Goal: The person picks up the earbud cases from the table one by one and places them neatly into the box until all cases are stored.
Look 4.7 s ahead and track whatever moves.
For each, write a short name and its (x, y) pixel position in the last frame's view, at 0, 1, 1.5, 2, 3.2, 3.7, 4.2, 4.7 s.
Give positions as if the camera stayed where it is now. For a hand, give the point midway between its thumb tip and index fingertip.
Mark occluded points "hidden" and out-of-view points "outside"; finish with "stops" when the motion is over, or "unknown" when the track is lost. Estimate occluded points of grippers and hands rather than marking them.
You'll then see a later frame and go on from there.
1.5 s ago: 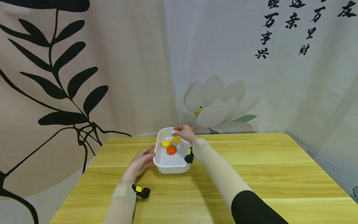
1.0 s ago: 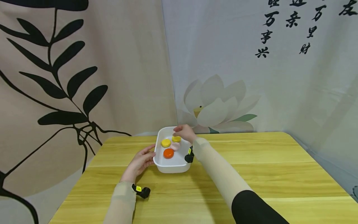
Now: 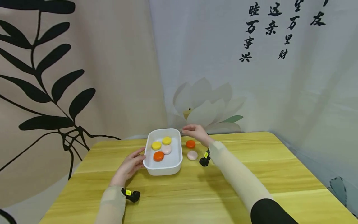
pink round earbud case: (192, 156) (192, 156) (192, 155) (192, 155) (193, 155) (193, 153) (194, 150) (194, 146)
right hand: (180, 130) (188, 149) (187, 150) (187, 151) (186, 156) (186, 153) (187, 150) (188, 145)

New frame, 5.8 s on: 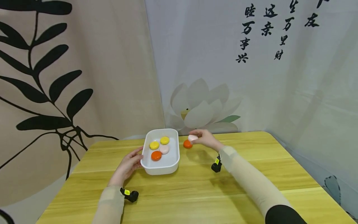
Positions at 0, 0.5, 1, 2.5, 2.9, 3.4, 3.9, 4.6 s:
pink round earbud case: (193, 138) (192, 135) (191, 132) (186, 130) (183, 131) (179, 133) (175, 136) (169, 143)
right hand: (186, 138) (186, 135) (184, 133) (180, 130) (177, 131) (172, 134) (169, 137) (164, 145)

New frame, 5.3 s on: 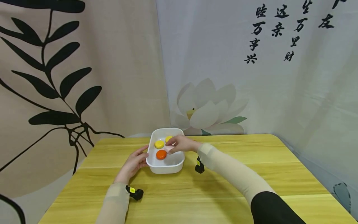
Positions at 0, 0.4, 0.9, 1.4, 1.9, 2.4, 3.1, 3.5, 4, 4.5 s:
pink round earbud case: (169, 149) (166, 152) (163, 152) (160, 149) (157, 149) (159, 159) (163, 162) stops
right hand: (164, 150) (160, 153) (158, 153) (156, 150) (153, 151) (153, 152) (156, 148) (172, 131) (190, 127) (190, 136)

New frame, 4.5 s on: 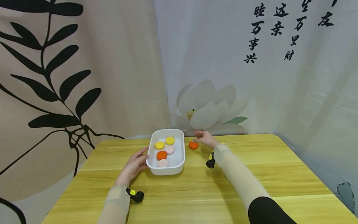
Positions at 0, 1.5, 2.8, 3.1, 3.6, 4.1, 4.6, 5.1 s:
orange round earbud case: (194, 145) (194, 144) (200, 135) (201, 132) (203, 132) (203, 131) stops
right hand: (190, 137) (189, 143) (195, 135) (196, 132) (197, 131) (197, 130) stops

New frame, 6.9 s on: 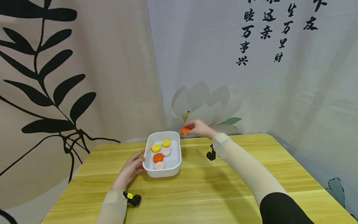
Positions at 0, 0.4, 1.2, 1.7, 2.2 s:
orange round earbud case: (186, 131) (182, 133) (177, 138) (174, 143) (171, 148)
right hand: (180, 131) (178, 133) (172, 139) (169, 143) (166, 149)

